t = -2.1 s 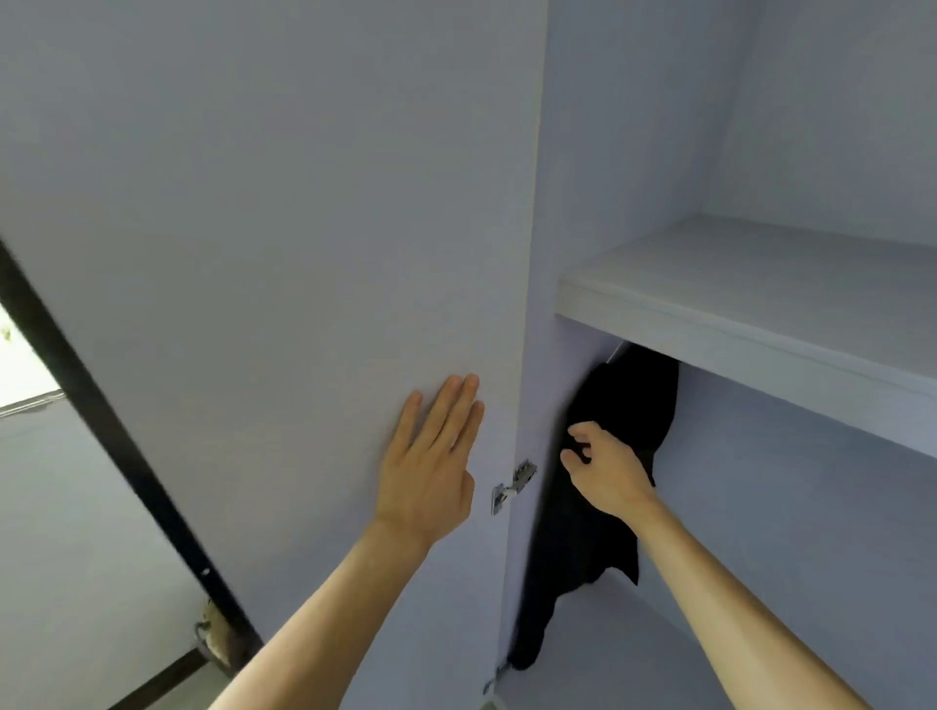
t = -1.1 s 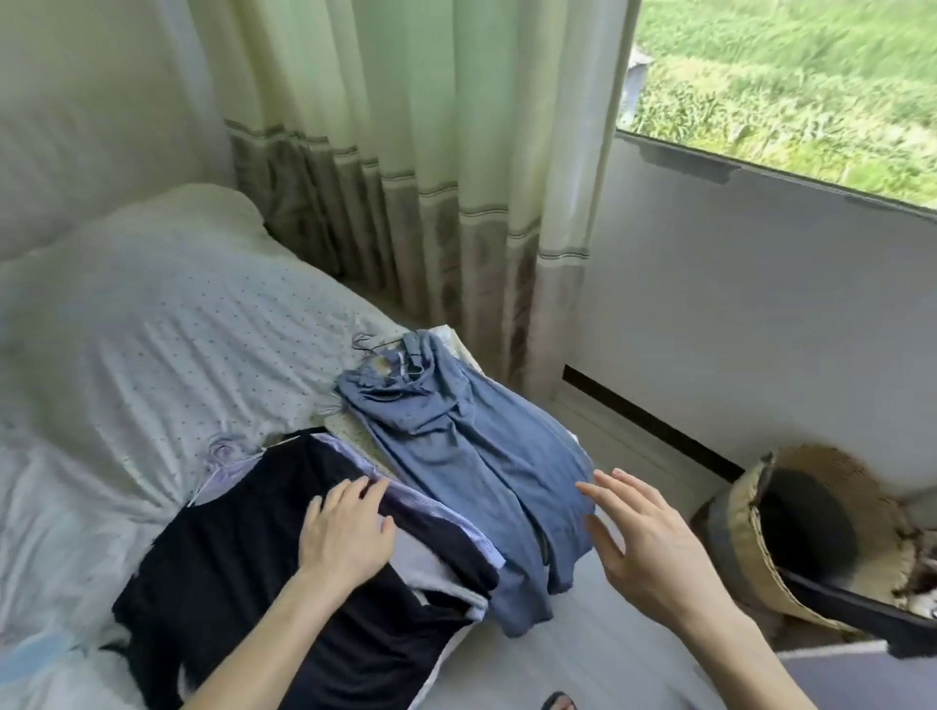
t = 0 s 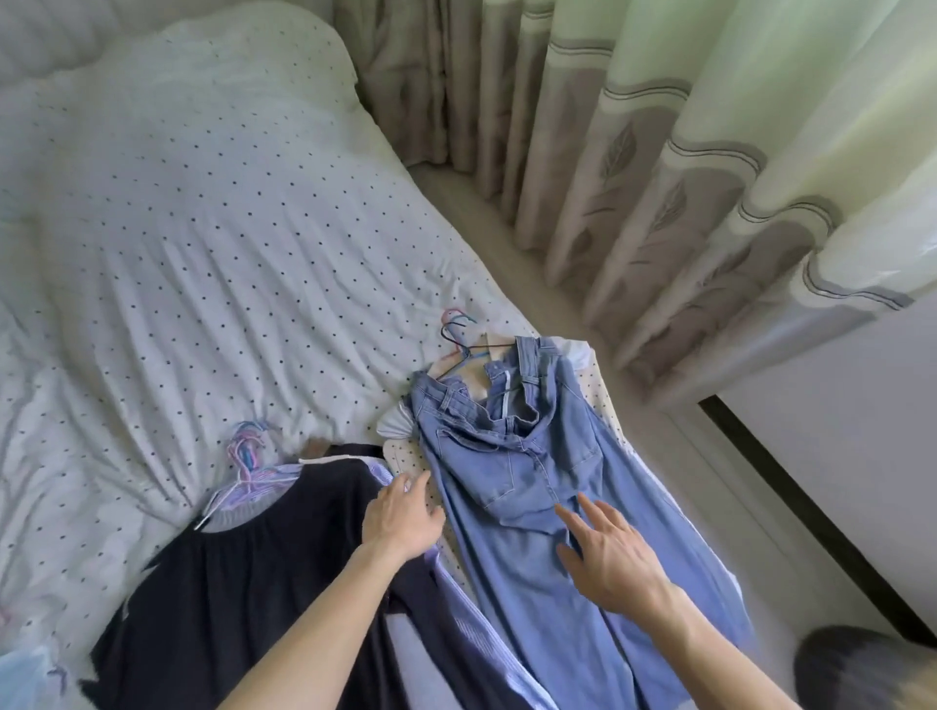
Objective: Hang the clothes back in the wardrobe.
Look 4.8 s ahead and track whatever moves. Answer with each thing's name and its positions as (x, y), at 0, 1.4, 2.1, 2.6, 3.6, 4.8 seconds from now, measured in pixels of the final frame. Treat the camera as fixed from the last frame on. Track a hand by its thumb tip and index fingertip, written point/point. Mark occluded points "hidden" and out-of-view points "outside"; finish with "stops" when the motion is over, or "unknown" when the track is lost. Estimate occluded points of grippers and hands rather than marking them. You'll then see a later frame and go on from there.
blue jeans on dark hanger: (553, 534) (590, 605) outside hidden hidden hidden
left hand: (438, 504)/(426, 469) (547, 516)/(522, 498) unknown
right hand: (564, 537)/(559, 496) (651, 520)/(645, 504) unknown

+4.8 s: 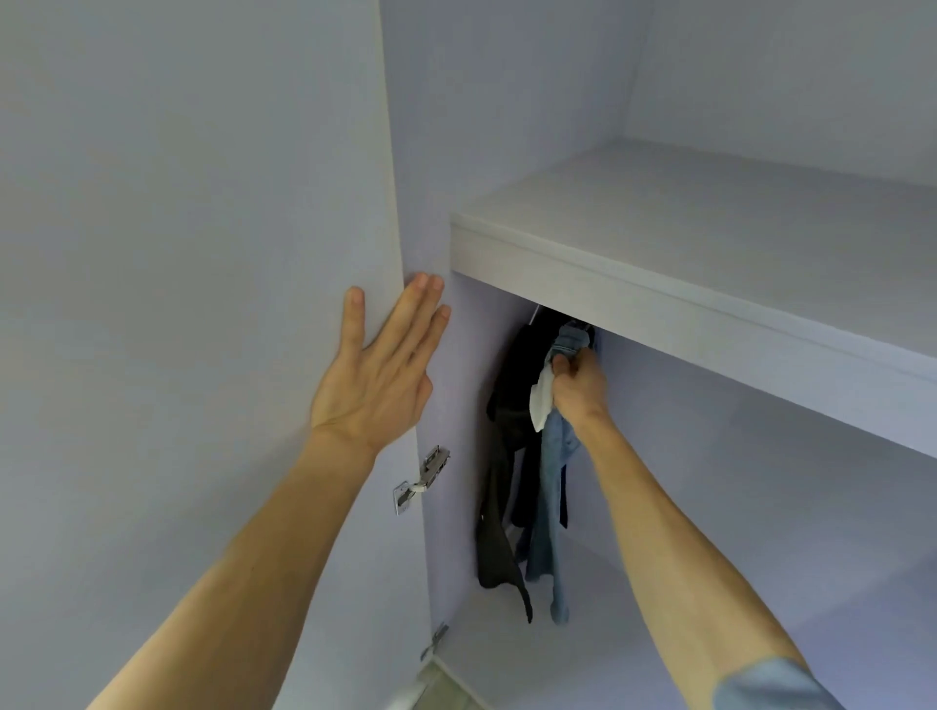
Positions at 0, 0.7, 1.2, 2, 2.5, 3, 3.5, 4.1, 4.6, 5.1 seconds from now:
blue jeans on dark hanger: (553, 461) (531, 463) (529, 489) stops
left hand: (426, 360)/(447, 299) (424, 365)/(445, 302) (325, 577)/(354, 488) unknown
right hand: (563, 358)/(560, 363) (506, 373)/(550, 358) (470, 552)/(458, 504) unknown

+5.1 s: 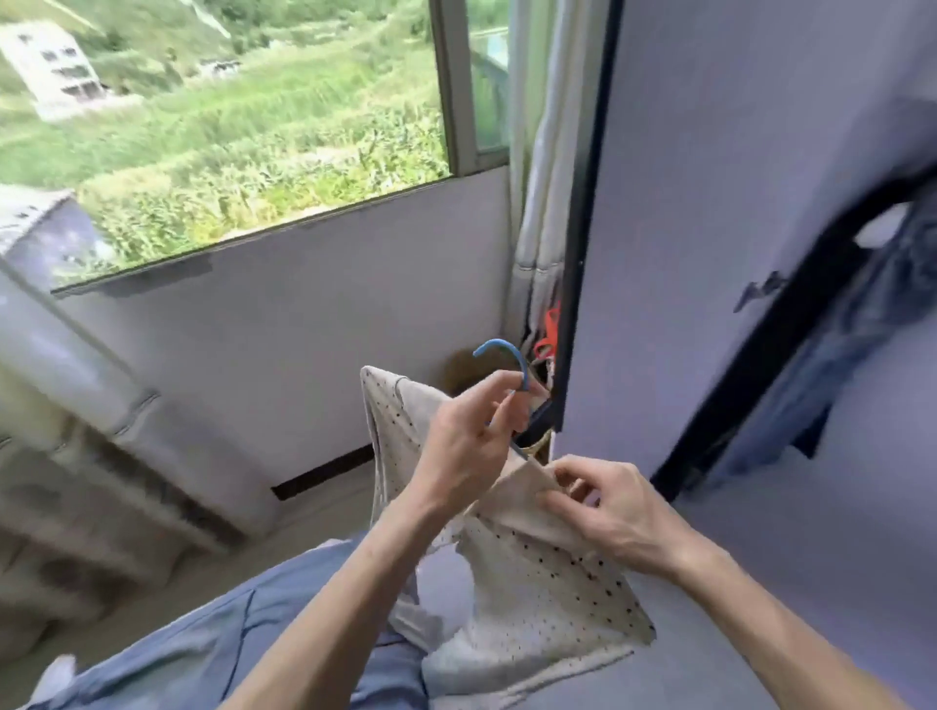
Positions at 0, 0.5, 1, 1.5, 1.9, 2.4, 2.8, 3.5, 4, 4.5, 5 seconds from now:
cream polka-dot shirt on blue hanger: (512, 571) (797, 521) (872, 480) (885, 444) outside outside (892, 329) (717, 475) stops
left hand: (520, 396)/(538, 398) (925, 311)/outside outside (823, 213)/(867, 160) (800, 156)/(847, 97) (798, 155)/(848, 97) (792, 157)/(844, 99) (689, 314)/(684, 278) (416, 625)/(396, 603) outside outside
right hand: (540, 493)/(535, 492) outside outside outside outside outside (900, 264)/(910, 270) (820, 301)/(806, 287) (520, 512)/(502, 508) (356, 655)/(335, 653) (238, 667)/(222, 671)

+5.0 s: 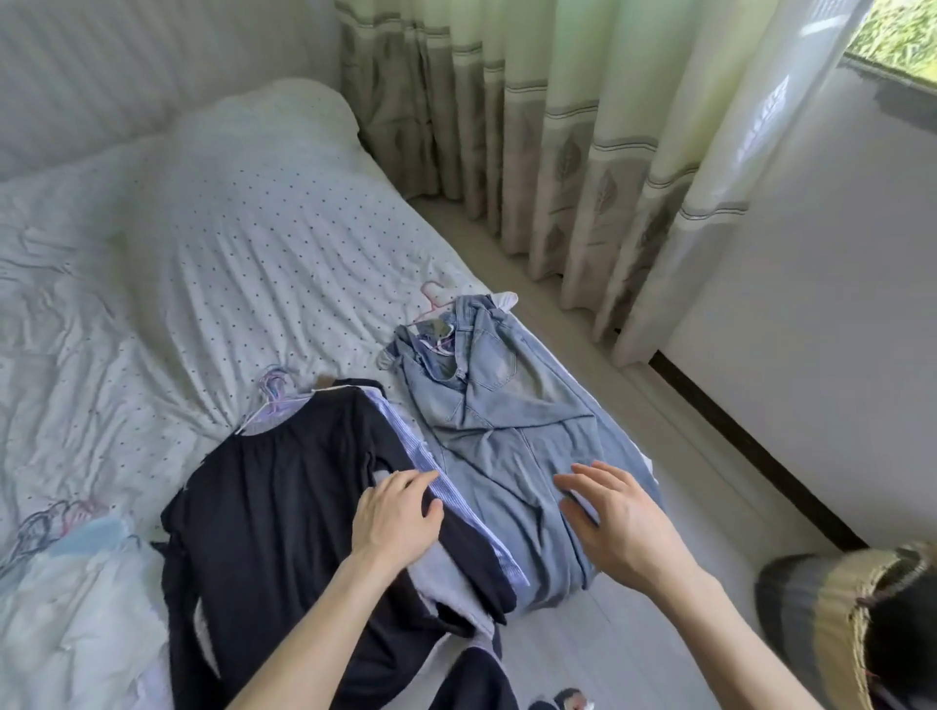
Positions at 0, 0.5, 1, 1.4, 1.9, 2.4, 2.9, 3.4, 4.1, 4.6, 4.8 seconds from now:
light blue jeans on pink hanger: (512, 447) (512, 447) (517, 434) (514, 419) (546, 482) (614, 621) outside outside outside hidden hidden
left hand: (437, 493)/(435, 464) (402, 402)/(402, 396) (407, 346)/(398, 345) (412, 329)/(399, 327) (510, 397)/(499, 388) outside unknown
right hand: (563, 498)/(553, 475) (496, 409)/(494, 405) (487, 416)/(495, 394) (480, 402)/(495, 401) (532, 342)/(532, 340) outside unknown

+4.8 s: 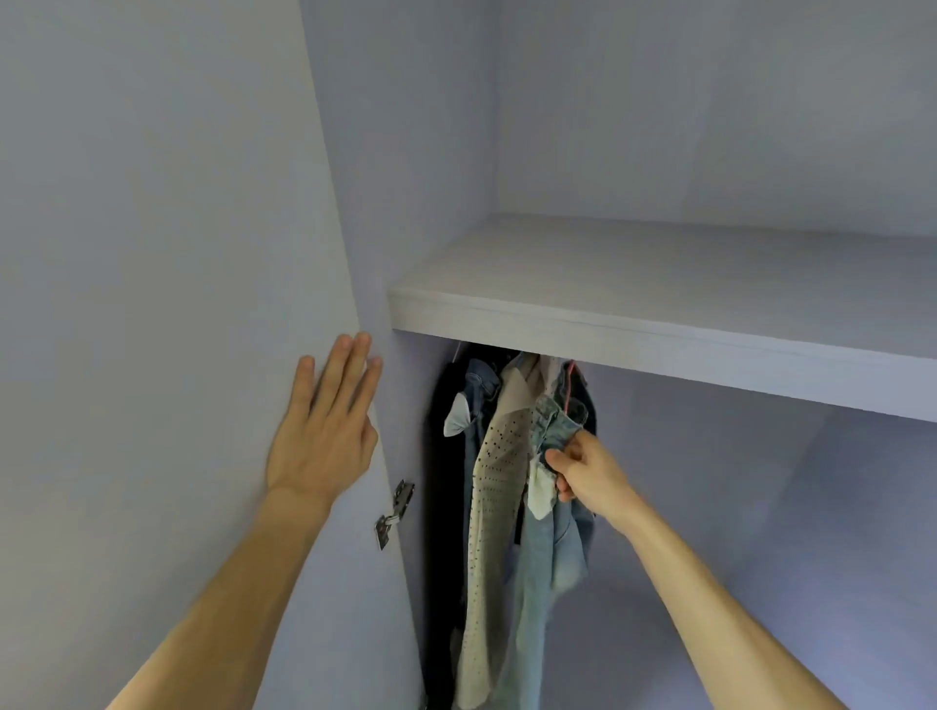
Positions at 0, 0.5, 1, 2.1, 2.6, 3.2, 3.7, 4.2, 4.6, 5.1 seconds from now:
light blue jeans on pink hanger: (553, 542) (537, 481) (502, 487) hidden hidden hidden hidden hidden hidden hidden
right hand: (551, 452)/(551, 452) (530, 422)/(537, 416) (473, 412)/(482, 409) outside unknown

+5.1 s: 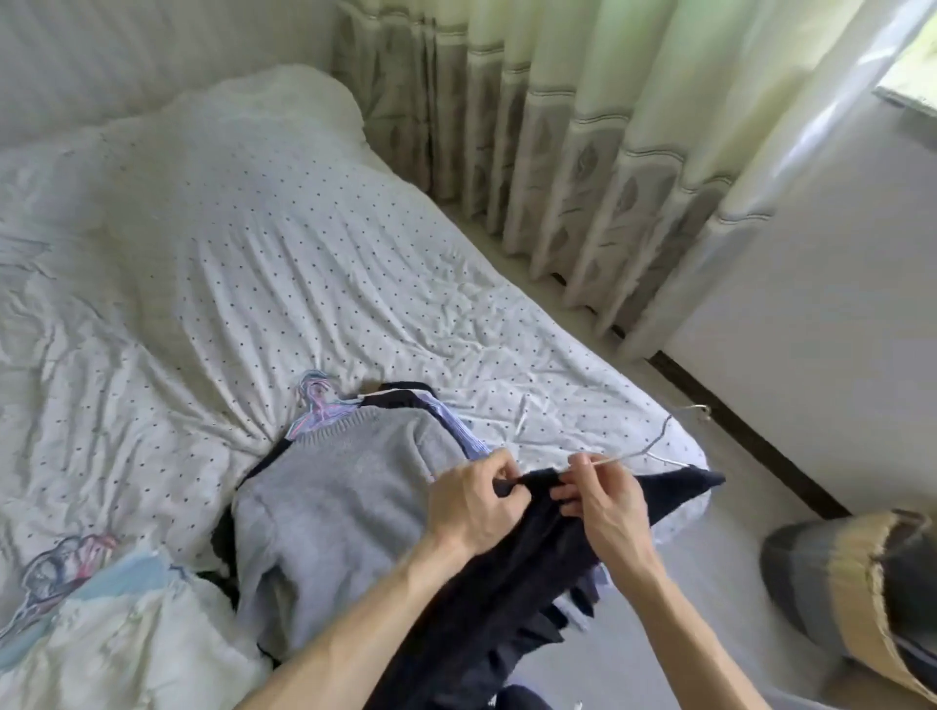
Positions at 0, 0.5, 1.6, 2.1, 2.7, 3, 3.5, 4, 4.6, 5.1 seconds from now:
black long-sleeved top on white hanger: (505, 593) outside hidden hidden hidden hidden hidden hidden hidden hidden
left hand: (523, 485)/(509, 480) outside unknown
right hand: (577, 453)/(569, 468) outside unknown

